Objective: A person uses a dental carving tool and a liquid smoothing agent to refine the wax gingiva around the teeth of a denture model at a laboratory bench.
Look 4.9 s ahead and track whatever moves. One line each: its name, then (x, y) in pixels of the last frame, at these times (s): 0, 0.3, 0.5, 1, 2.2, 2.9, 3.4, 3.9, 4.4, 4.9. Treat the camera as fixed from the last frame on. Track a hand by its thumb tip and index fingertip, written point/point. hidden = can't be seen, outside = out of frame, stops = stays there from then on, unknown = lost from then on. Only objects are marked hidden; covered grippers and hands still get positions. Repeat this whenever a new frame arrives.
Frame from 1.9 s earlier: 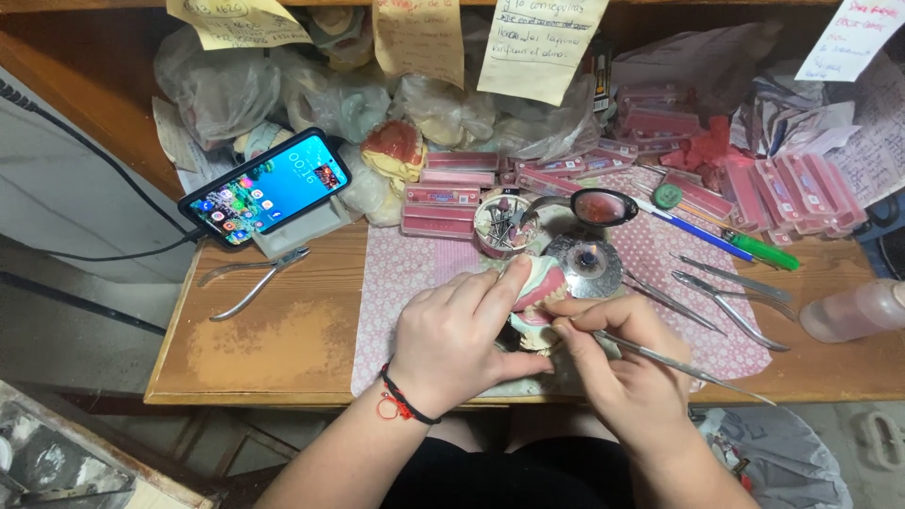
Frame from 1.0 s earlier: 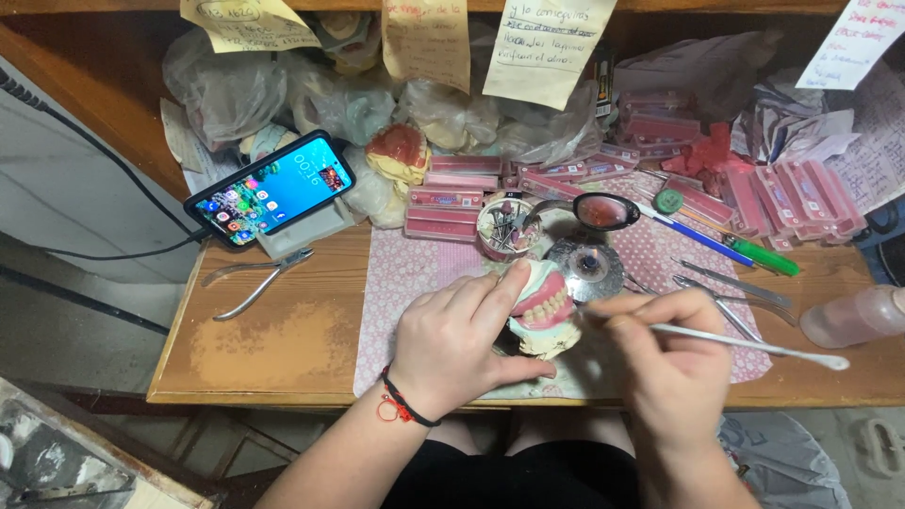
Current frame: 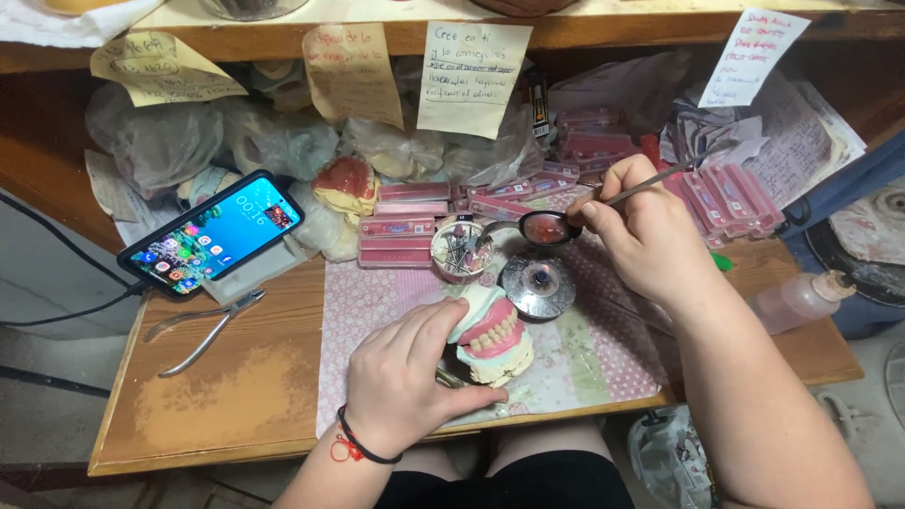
denture model on articulator: (488, 334) (489, 338) (489, 350) (484, 364) (482, 340) (483, 345) (487, 351) (484, 356) (486, 362) (489, 362)
thin metal carving tool: (633, 189) (666, 194) (700, 205) (635, 268) stops
translucent plastic torch bottle: (797, 301) (797, 301) (797, 301) (797, 301) (545, 392) (546, 400) (543, 401) (552, 389) (558, 378) (564, 373)
left hand: (510, 393)/(460, 306) (502, 384)/(463, 306) (492, 395)/(467, 311) (464, 400)/(460, 319) (472, 383)/(448, 304) (477, 390)/(451, 311) (477, 387)/(447, 311) (465, 385)/(450, 320) (466, 384)/(456, 332) (466, 384)/(458, 337)
right hand: (591, 205)/(609, 203) (618, 207)/(619, 212) (677, 240)/(680, 232) (671, 286)/(659, 268) (544, 433)/(560, 359) (549, 441)/(553, 370) (555, 435)/(552, 369) (566, 424)/(562, 362) (574, 413)/(568, 351) (578, 411)/(572, 347)

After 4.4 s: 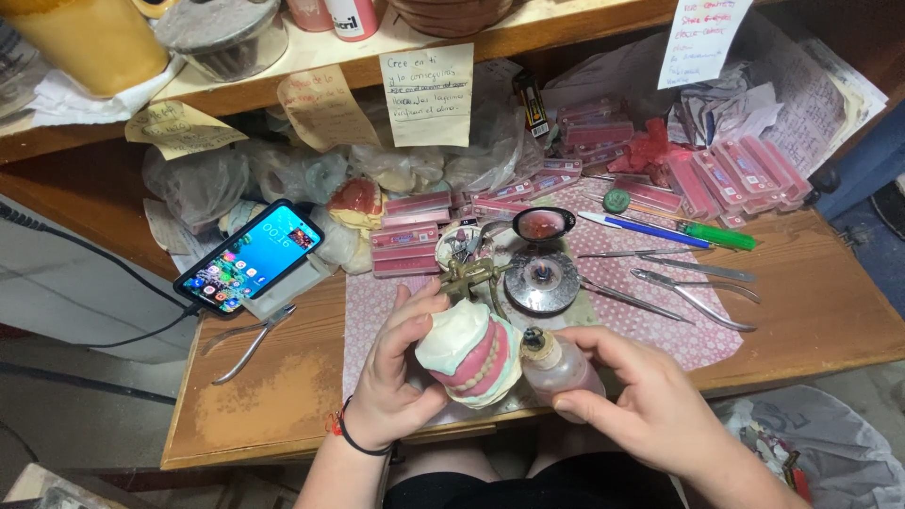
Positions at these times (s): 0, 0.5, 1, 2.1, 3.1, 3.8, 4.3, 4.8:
denture model on articulator: (468, 352) (471, 352) (467, 337) (467, 325) (459, 321) (455, 319) (462, 323) (471, 334)
translucent plastic torch bottle: (556, 368) (560, 362) (544, 389) (532, 383) (523, 375) (499, 387) (666, 315) (804, 264)
left hand: (455, 375)/(432, 325) (455, 375)/(435, 330) (468, 374)/(429, 308) (489, 380)/(420, 317) (483, 376)/(420, 324) (469, 366)/(421, 325) (482, 375)/(419, 321) (484, 385)/(420, 319)
right hand: (561, 398)/(557, 340) (562, 396)/(558, 335) (543, 419)/(547, 354) (535, 416)/(547, 353) (531, 409)/(541, 345) (511, 419)/(520, 355) (664, 340)/(701, 293) (789, 276)/(835, 250)

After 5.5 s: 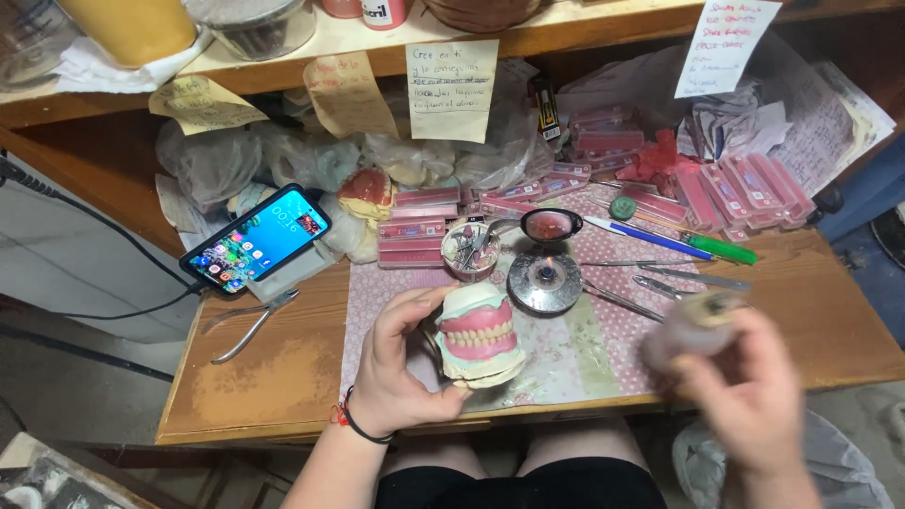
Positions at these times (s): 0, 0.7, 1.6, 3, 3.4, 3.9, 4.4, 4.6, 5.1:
metal wax spatula: (625, 304) (625, 304) (625, 304) (629, 285) (621, 284) (622, 288) (619, 287) (618, 287) (610, 328)
translucent plastic torch bottle: (693, 331) (561, 391) (839, 287) (813, 287) stops
left hand: (473, 381)/(432, 305) (469, 384)/(430, 301) (453, 383)/(413, 294) (470, 371)/(441, 285) (468, 368)/(442, 282) (466, 372)/(443, 284) (468, 376)/(446, 286) (469, 377)/(447, 288) (468, 382)/(454, 296)
right hand: (684, 365)/(713, 313) (560, 420)/(560, 352) (818, 300)/(866, 270) (609, 279)/(598, 268) (618, 281)/(601, 273) (618, 281)/(602, 273) (618, 281)/(601, 273) (617, 281)/(600, 273) (624, 319)/(596, 318)

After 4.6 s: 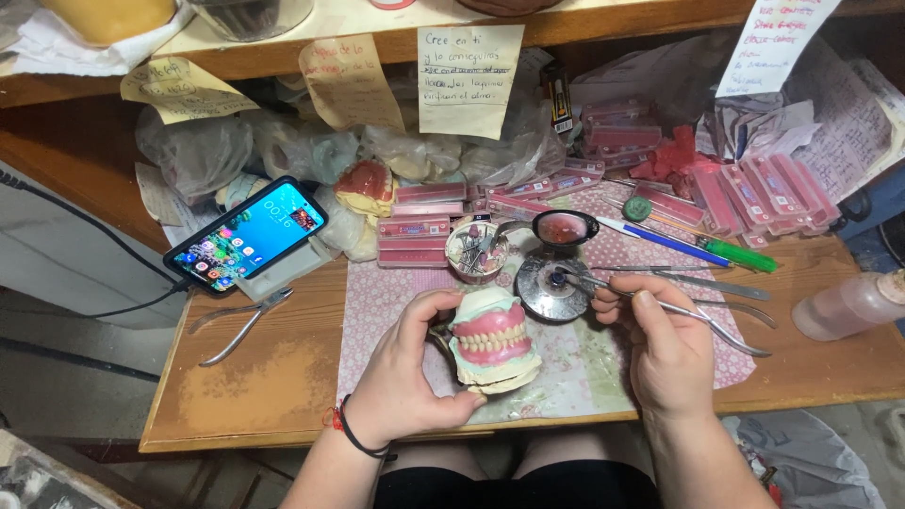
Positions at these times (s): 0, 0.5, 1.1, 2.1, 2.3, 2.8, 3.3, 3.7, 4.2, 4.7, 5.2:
metal wax spatula: (636, 298) (633, 349) (599, 358) (606, 340) (644, 295) (644, 295) (638, 292) (644, 327) (598, 352) (590, 384) (583, 398)
left hand: (478, 396)/(455, 299) (478, 402)/(464, 310) (476, 403)/(467, 310) (478, 400)/(466, 308) (477, 398)/(464, 305) (477, 399)/(466, 305) (478, 399)/(468, 308) stops
right hand: (638, 293)/(618, 283) (652, 342)/(621, 339) (622, 351)/(596, 355) (632, 324)/(614, 331) (652, 284)/(621, 282) (655, 281)/(619, 277) (653, 283)/(618, 278) (660, 314)/(625, 320) (623, 334)/(597, 348) (609, 381)/(577, 381) (575, 400)/(547, 392)

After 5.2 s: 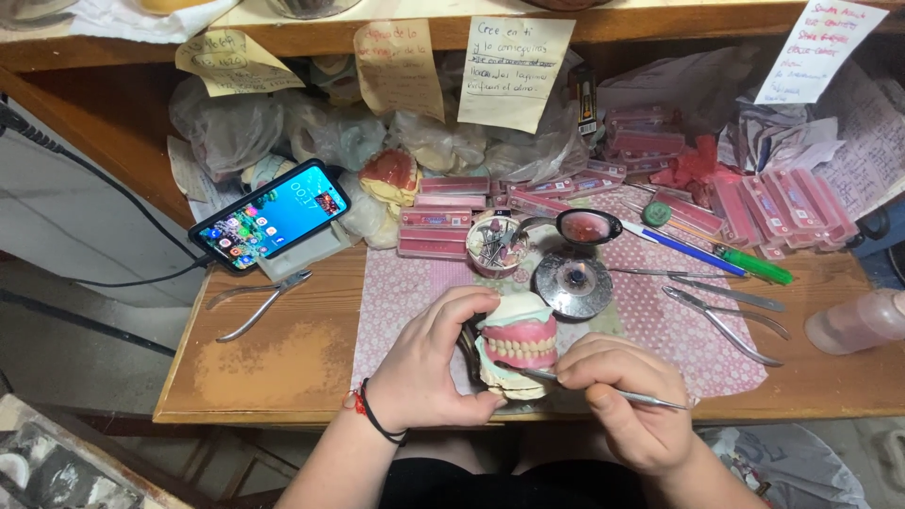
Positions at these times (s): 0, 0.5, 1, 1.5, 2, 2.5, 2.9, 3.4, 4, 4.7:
denture model on articulator: (518, 345) (518, 345) (515, 341) (520, 353) (521, 357) (514, 356) (484, 340) (490, 355) (489, 356) (477, 343)
metal wax spatula: (608, 389) (712, 287) (710, 275) (661, 315) (660, 313) (675, 320) stops
translucent plastic torch bottle: (857, 322) (857, 322) (857, 322) (857, 322) (857, 322) (857, 322) (883, 317) (631, 352) (564, 373) (563, 374)
left hand: (493, 394)/(495, 301) (494, 392)/(494, 303) (495, 389)/(489, 298) (494, 394)/(495, 308) (493, 401)/(491, 308) (483, 404)/(477, 295) (444, 352)/(460, 272) (448, 357)/(465, 274) (449, 355)/(467, 273) (434, 333)/(463, 271)
right hand: (598, 391)/(567, 384) (708, 273)/(680, 275) (729, 269)/(695, 265) (661, 320)/(655, 306) (649, 319)/(659, 299) (693, 322)/(701, 316) (831, 318)/outside (622, 384)/(655, 324) (558, 409)/(568, 340) (555, 406)/(571, 342)

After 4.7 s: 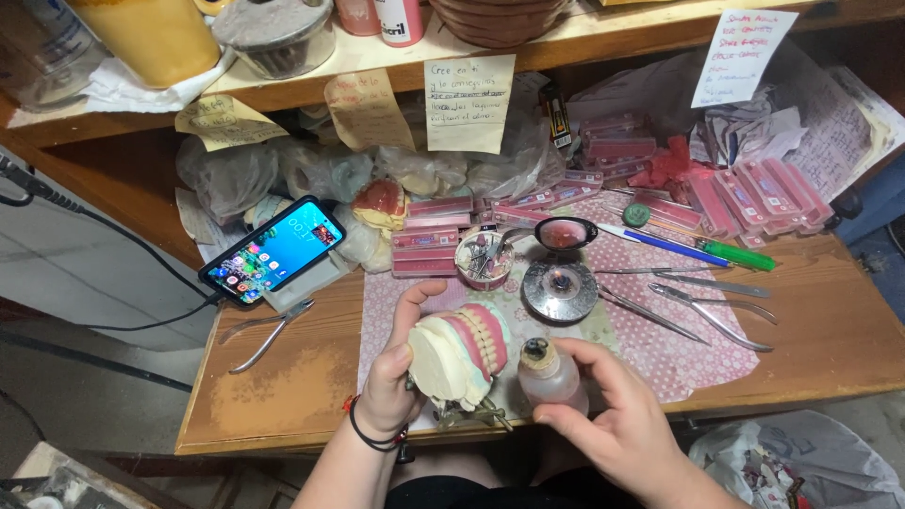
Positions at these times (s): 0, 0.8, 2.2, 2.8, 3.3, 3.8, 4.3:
denture model on articulator: (458, 356) (449, 341) (473, 396) (476, 395) (472, 399) stops
translucent plastic torch bottle: (549, 380) (535, 388) (576, 384) (560, 410) (562, 422) (557, 394) (566, 391)
left hand: (414, 350)/(442, 289) (402, 332)/(438, 288) (442, 411)/(455, 304) (457, 442)/(467, 313) (448, 443)/(466, 311) (447, 448)/(477, 318) (449, 452)/(479, 318)
right hand: (540, 411)/(551, 348) (520, 420)/(539, 357) (572, 421)/(568, 350) (555, 447)/(553, 379) (557, 454)/(554, 386) (557, 431)/(554, 368) (566, 428)/(561, 364)

